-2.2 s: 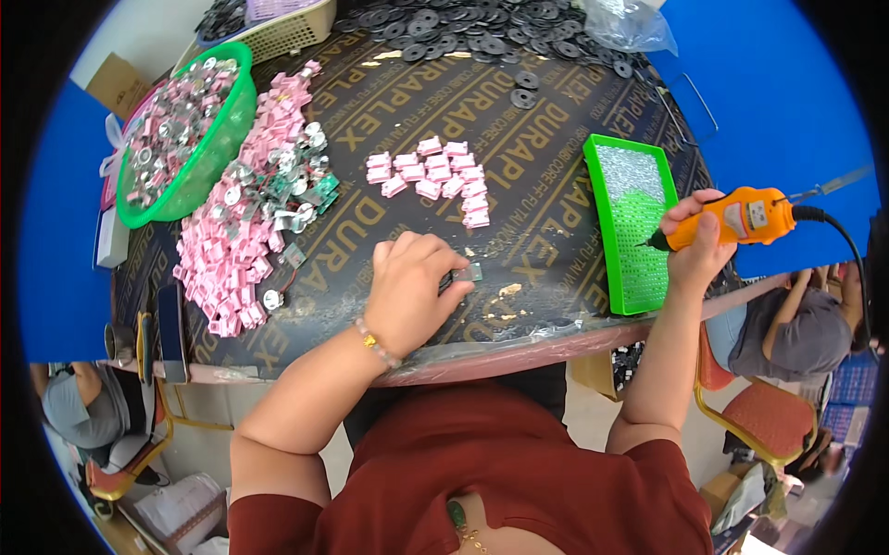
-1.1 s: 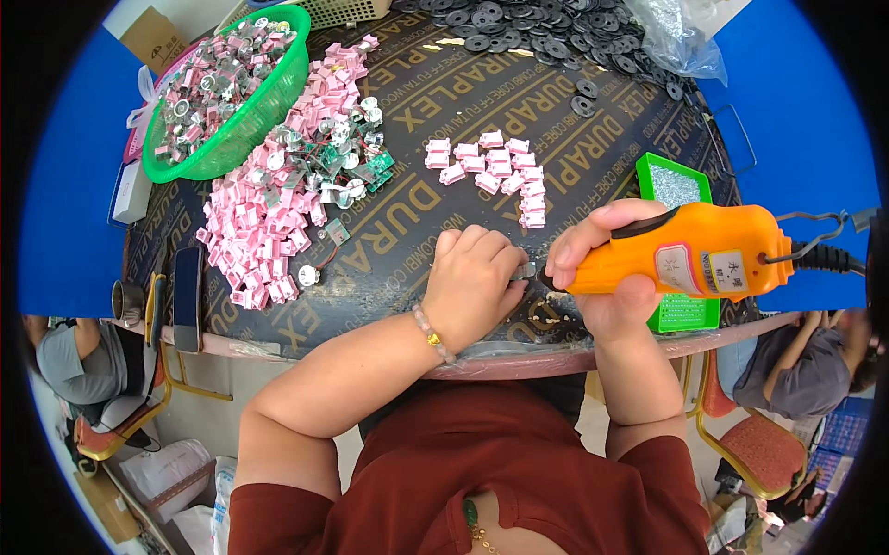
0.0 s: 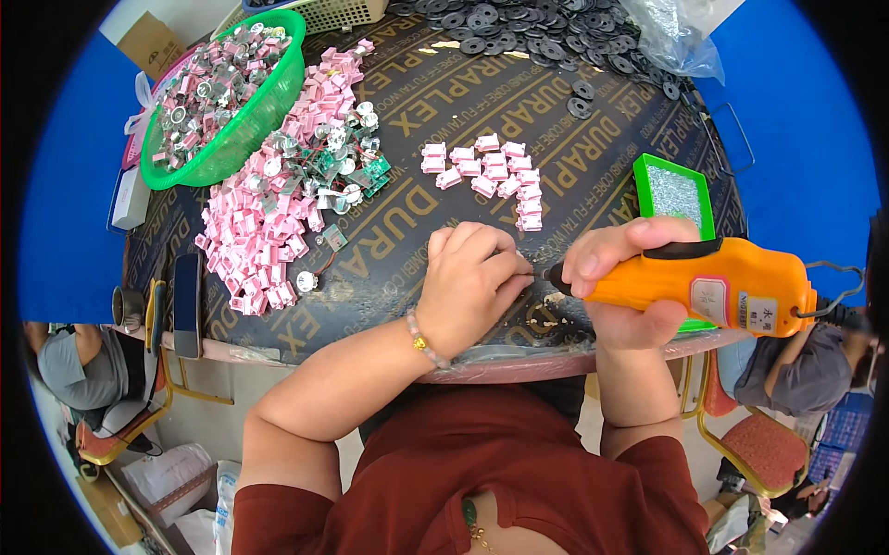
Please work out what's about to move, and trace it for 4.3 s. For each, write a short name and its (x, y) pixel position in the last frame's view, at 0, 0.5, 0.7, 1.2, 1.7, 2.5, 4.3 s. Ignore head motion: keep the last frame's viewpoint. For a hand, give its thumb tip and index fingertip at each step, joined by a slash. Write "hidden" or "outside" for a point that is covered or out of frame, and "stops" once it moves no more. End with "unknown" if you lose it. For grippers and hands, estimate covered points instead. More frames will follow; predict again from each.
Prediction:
orange electric screwdriver: (694, 283) (684, 262) (678, 261) (652, 259) (698, 255) (755, 341) (777, 277)
left hand: (521, 283)/(520, 274) (525, 286)/(523, 262) (523, 286)/(522, 265) (520, 280)/(523, 260) (518, 280)/(519, 266) (404, 160)/(401, 143) (353, 174)/(344, 172)
right hand: (683, 345)/(639, 228) (648, 299)/(614, 212) (647, 297)/(604, 217) (573, 297)/(564, 227) (678, 301)/(610, 216) (746, 362)/(741, 288) (772, 275)/(761, 238)

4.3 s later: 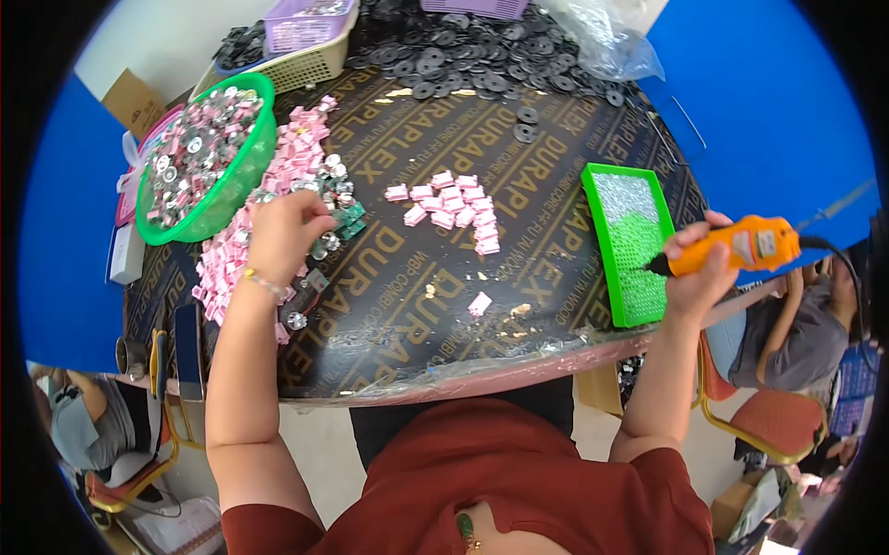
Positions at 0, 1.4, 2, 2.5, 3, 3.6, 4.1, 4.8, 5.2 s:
orange electric screwdriver: (732, 247) (720, 273) (596, 215) (575, 214) (556, 204) (704, 172) (698, 182) (601, 229) (581, 232)
left hand: (329, 223)/(320, 221) (468, 294)/(465, 280) (463, 299)/(468, 280) (464, 296)/(467, 278) (463, 296)/(466, 281) (474, 299)/(475, 278) (472, 299)/(473, 280) (478, 300)/(476, 284) (479, 302)/(475, 287)
right hand: (724, 246)/(711, 215) (721, 305)/(692, 219) (541, 254)/(527, 190) (519, 256)/(509, 199) (493, 243)/(484, 216) (676, 168)/(670, 159) (671, 174)/(667, 167) (554, 270)/(533, 204) (539, 273)/(518, 210)

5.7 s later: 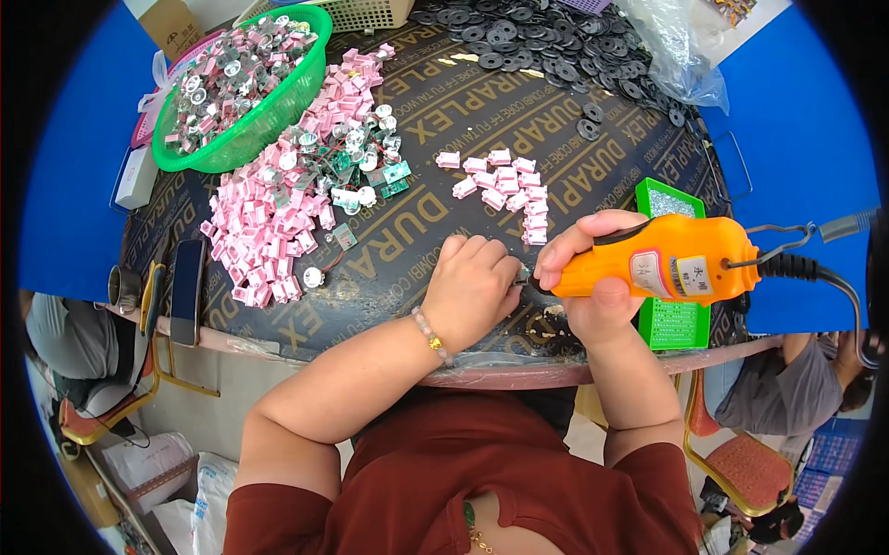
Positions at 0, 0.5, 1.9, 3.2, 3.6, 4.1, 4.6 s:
orange electric screwdriver: (653, 259) (656, 260) (750, 325) (768, 298) (758, 261) (763, 269) (763, 301)
small green circuit board assembly: hidden hidden hidden (531, 244) (536, 240) (545, 269) (540, 274)
left hand: (512, 292)/(512, 276) (513, 293)/(514, 277) (323, 144)/(323, 141) (522, 257)/(520, 237) (523, 255)/(534, 237) (538, 281)/(547, 263) (536, 287)/(538, 270)
right hand: (605, 288)/(593, 214) (604, 294)/(594, 220) (748, 336)/(746, 272) (756, 293)/(757, 257) (739, 249)/(741, 233) (748, 262)/(745, 238) (746, 316)/(740, 240)

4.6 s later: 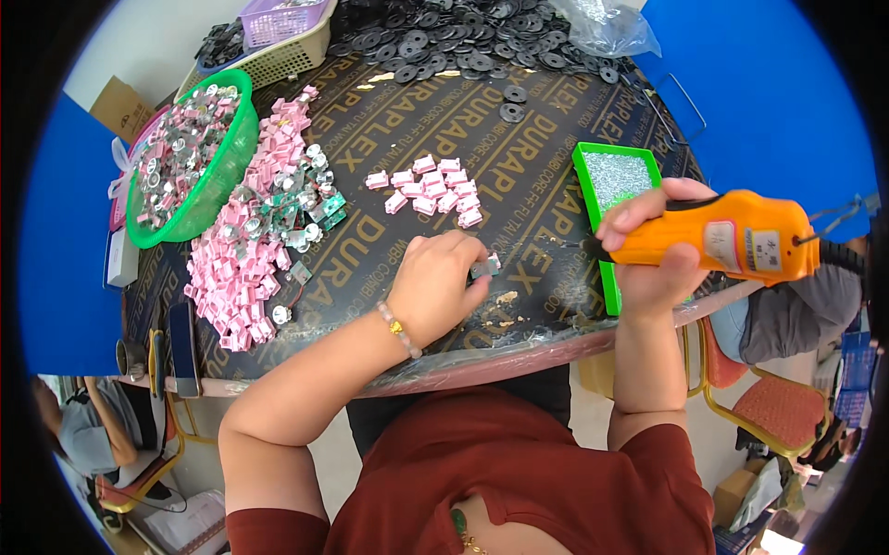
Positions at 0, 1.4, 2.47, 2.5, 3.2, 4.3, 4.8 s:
orange electric screwdriver: (711, 236) (608, 205) (709, 170) (712, 171) (706, 179) (583, 232) (676, 250)
left hand: (485, 280)/(482, 263) (486, 280)/(479, 268) (489, 285)/(491, 261) (490, 286)/(491, 260) (487, 282)/(488, 262) (489, 281)/(482, 270) (420, 227)/(407, 218)
right hand: (689, 257)/(670, 176) (560, 235)/(553, 170) (683, 170)/(678, 152) (682, 167)/(678, 152) (679, 170)/(676, 158) (511, 263)/(516, 214) (679, 293)/(629, 186)

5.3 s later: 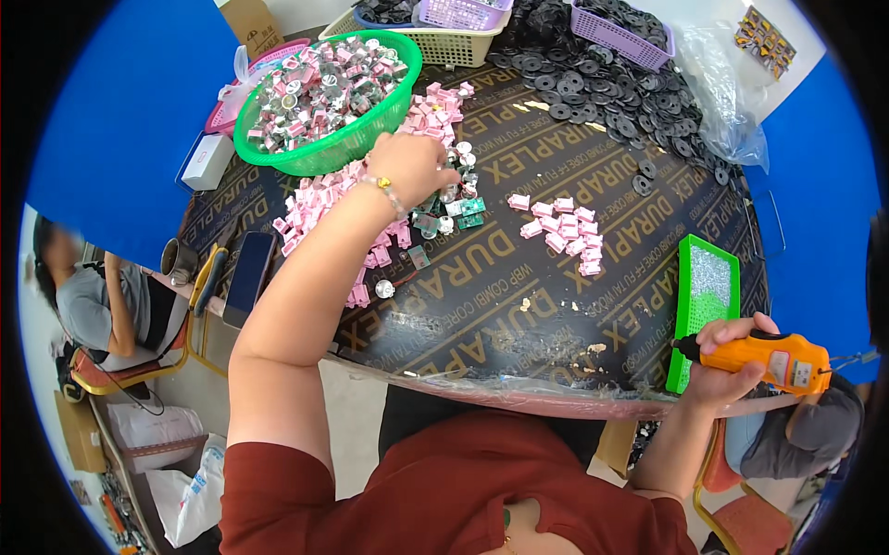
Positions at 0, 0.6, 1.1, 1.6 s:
green circuit board with wired silver reflector: hidden (465, 281) (486, 265) hidden
left hand: (453, 169)/(438, 158) (441, 286)/(452, 270) (475, 269)/(471, 266) (533, 231)/(529, 223)

